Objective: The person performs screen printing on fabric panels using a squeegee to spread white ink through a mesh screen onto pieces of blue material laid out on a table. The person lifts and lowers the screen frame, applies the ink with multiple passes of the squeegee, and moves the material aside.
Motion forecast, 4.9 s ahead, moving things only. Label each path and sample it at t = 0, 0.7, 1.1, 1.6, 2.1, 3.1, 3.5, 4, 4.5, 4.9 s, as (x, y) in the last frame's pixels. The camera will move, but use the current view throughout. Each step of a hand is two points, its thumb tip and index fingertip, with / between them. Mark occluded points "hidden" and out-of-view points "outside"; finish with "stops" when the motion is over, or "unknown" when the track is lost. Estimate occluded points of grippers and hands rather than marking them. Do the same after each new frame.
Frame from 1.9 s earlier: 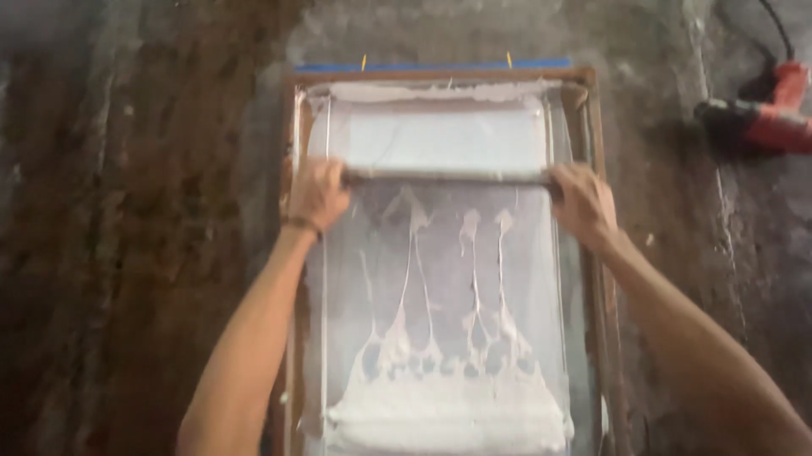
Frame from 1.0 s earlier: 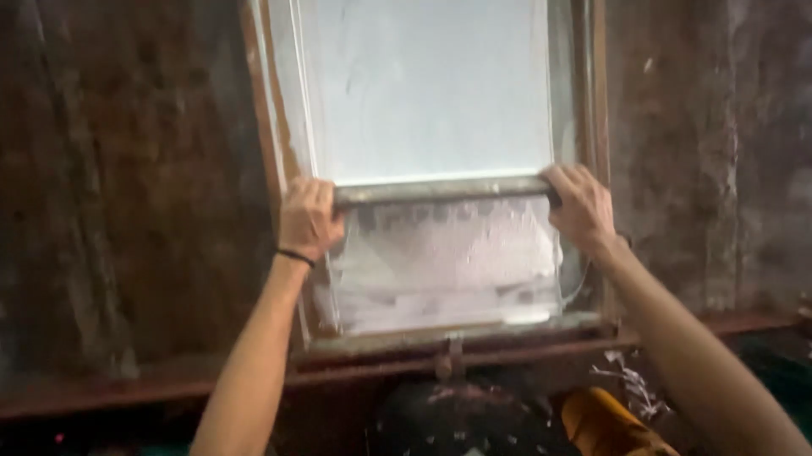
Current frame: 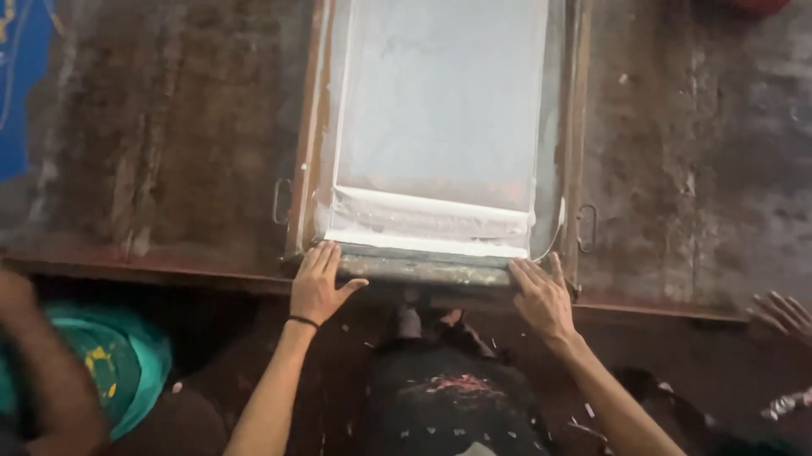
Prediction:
wooden screen printing frame with mesh: (441, 108) (454, 106) (460, 102) (418, 108) (428, 102) (436, 109) (442, 102) (434, 150) (449, 96) (449, 96)
ink-stained squeegee: (425, 269) (423, 274) (423, 274) (423, 274) (423, 274) (423, 274) (423, 274) (423, 274) (431, 263) (440, 230)
left hand: (361, 275)/(335, 244) (289, 174)/(281, 184) (283, 168)/(285, 180) (243, 188)/(250, 197) (250, 174)/(251, 185) (235, 160)/(244, 174) (253, 167)/(259, 180) (254, 206)/(250, 216) (358, 274)/(341, 253) (344, 229)/(337, 220)
right hand: (521, 290)/(512, 260) (594, 217)/(601, 220) (607, 220)/(601, 235) (602, 216)/(594, 228) (606, 215)/(598, 228) (588, 208)/(580, 227) (589, 218)/(586, 231) (580, 253)/(581, 261) (532, 291)/(523, 260) (537, 241)/(530, 227)

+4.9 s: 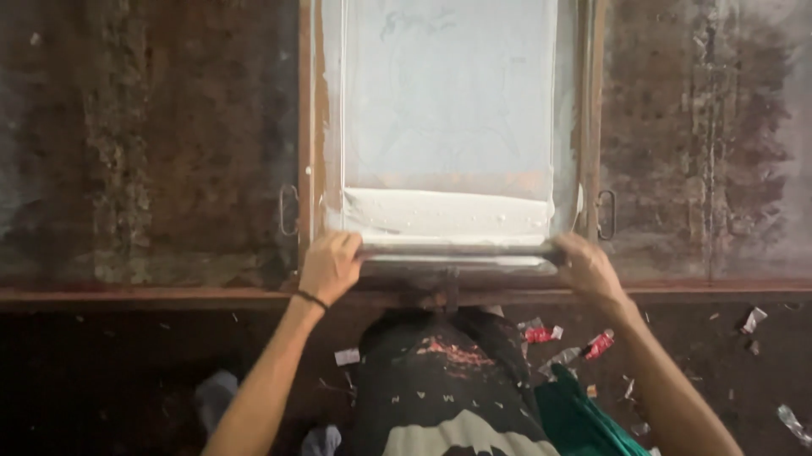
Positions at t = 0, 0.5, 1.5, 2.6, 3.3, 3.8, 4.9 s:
ink-stained squeegee: (457, 251) (458, 214) (476, 205) outside (435, 142) (455, 122) (439, 53)
left hand: (363, 251)/(355, 243) (363, 219)/(359, 199) (382, 198)/(379, 181) outside (320, 144)/(323, 118) (351, 103)/(353, 85) (343, 46)/(338, 24)
right hand: (554, 255)/(547, 240) (558, 233)/(551, 212) (581, 229)/(570, 210) outside (557, 162)/(544, 141) (562, 133)/(549, 111) (541, 53)/(533, 36)

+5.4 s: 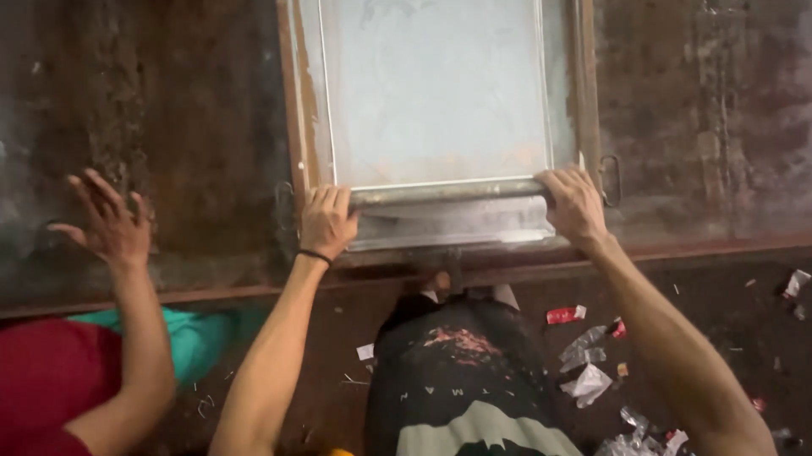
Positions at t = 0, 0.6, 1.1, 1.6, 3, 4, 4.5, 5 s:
wooden screen printing frame with mesh: (434, 89) (434, 89) (422, 90) (423, 95) (425, 108) (428, 64) (425, 41) (443, 62)
ink-stained squeegee: (447, 194) (432, 237) (435, 276) (435, 276) (435, 276) (435, 276) (435, 276) (453, 223)
left hand: (355, 213)/(345, 193) (356, 251)/(335, 238) (255, 199)/(254, 214) (245, 200)/(250, 215) (251, 176)/(262, 187) (264, 176)/(267, 192) (263, 148)/(254, 157) (385, 245)/(367, 219)
right hand: (548, 194)/(535, 179) (529, 251)/(522, 221) (596, 193)/(602, 188) (611, 173)/(605, 193) (626, 153)/(623, 179) (606, 154)/(605, 169) (604, 128)/(617, 129) (552, 219)/(550, 194)

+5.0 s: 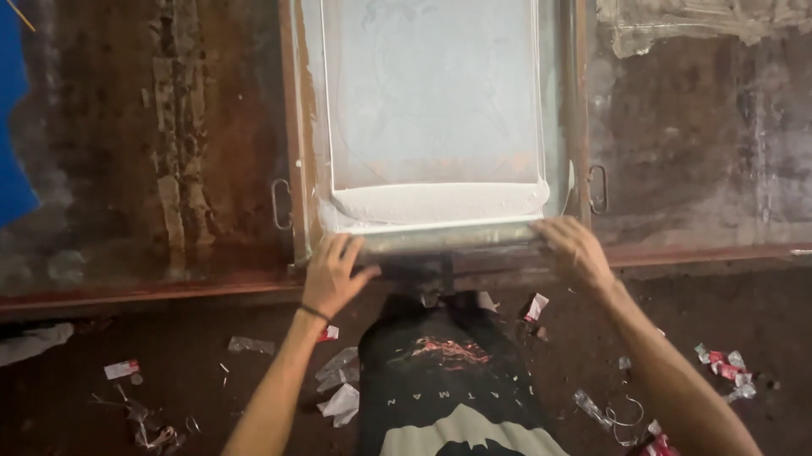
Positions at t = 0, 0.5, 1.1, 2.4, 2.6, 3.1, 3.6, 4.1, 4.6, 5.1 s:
ink-stained squeegee: (444, 239) (455, 235) (443, 237) outside outside (443, 200) outside outside (453, 161) (447, 213)
left hand: (375, 266)/(359, 240) (366, 241)/(355, 234) (362, 248)/(355, 221) outside outside (351, 186)/(347, 162) outside outside (356, 169)/(353, 145) (351, 238)/(348, 222)
right hand: (537, 248)/(536, 224) (553, 236)/(543, 219) (545, 239)/(535, 221) outside outside (550, 178)/(539, 165) outside outside (561, 170)/(555, 151) (551, 230)/(542, 215)

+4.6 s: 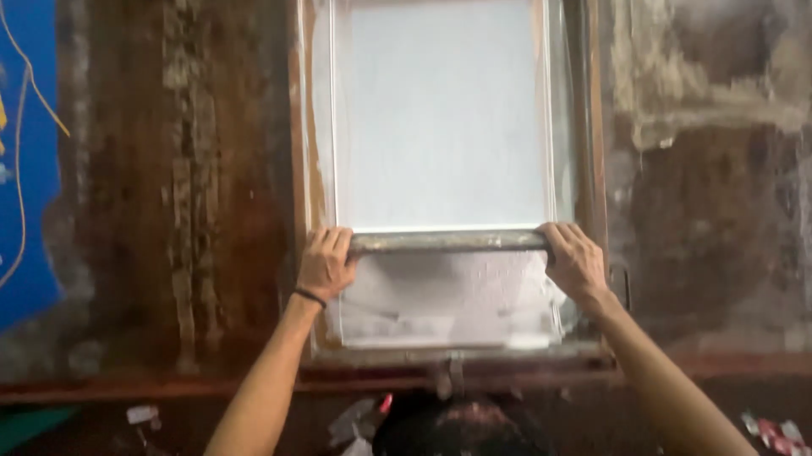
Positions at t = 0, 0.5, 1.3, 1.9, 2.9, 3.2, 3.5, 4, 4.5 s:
wooden screen printing frame with mesh: (444, 149) (444, 149) (444, 149) (444, 196) (432, 168) (422, 177) (422, 173) (416, 177) (401, 206)
ink-stained squeegee: (448, 241) (441, 299) (450, 376) (429, 361) stops
left hand: (353, 251)/(350, 231) (348, 317)/(344, 302) (353, 354)/(342, 352) (291, 281)/(286, 293) (252, 239)/(263, 263) (243, 259)/(254, 279) (242, 261)/(252, 285) (240, 249)/(251, 269) (251, 266)/(262, 279)
right hand: (551, 248)/(542, 230) (548, 308)/(536, 293) (539, 373)/(540, 346) (601, 292)/(613, 284) (619, 260)/(607, 272) (607, 264)/(600, 276) (610, 264)/(600, 276) (620, 270)/(608, 283) (609, 234)/(607, 250)

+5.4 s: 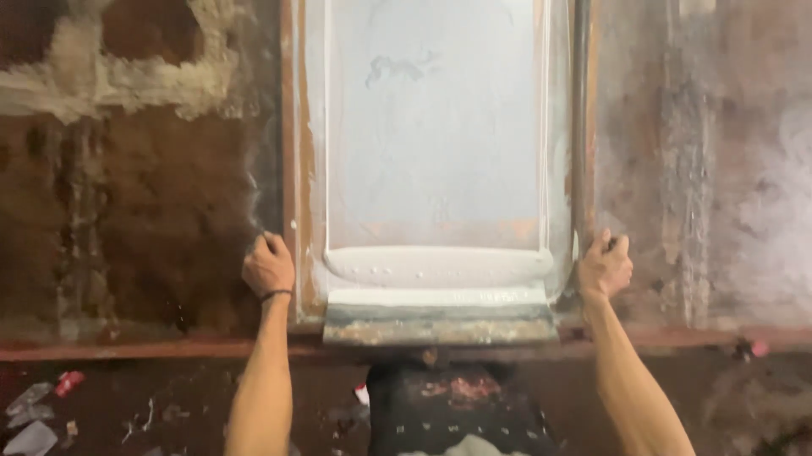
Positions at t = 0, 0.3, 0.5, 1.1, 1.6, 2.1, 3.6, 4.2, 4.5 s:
ink-stained squeegee: (439, 324) (439, 324) (439, 324) (436, 277) (441, 282) (445, 282) outside (449, 57) (452, 187)
left hand: (270, 233)/(274, 243) (270, 229)/(271, 239) (272, 227)/(271, 236) (352, 295)/(341, 276) (351, 287)/(341, 278) (358, 290)/(352, 270) outside (346, 65)/(339, 55) (348, 204)/(345, 186)
right hand: (604, 230)/(607, 243) (601, 226)/(604, 236) (592, 244)/(607, 231) (525, 285)/(524, 272) (542, 290)/(533, 276) (546, 283)/(535, 267) outside (564, 55)/(555, 49) (564, 198)/(552, 185)

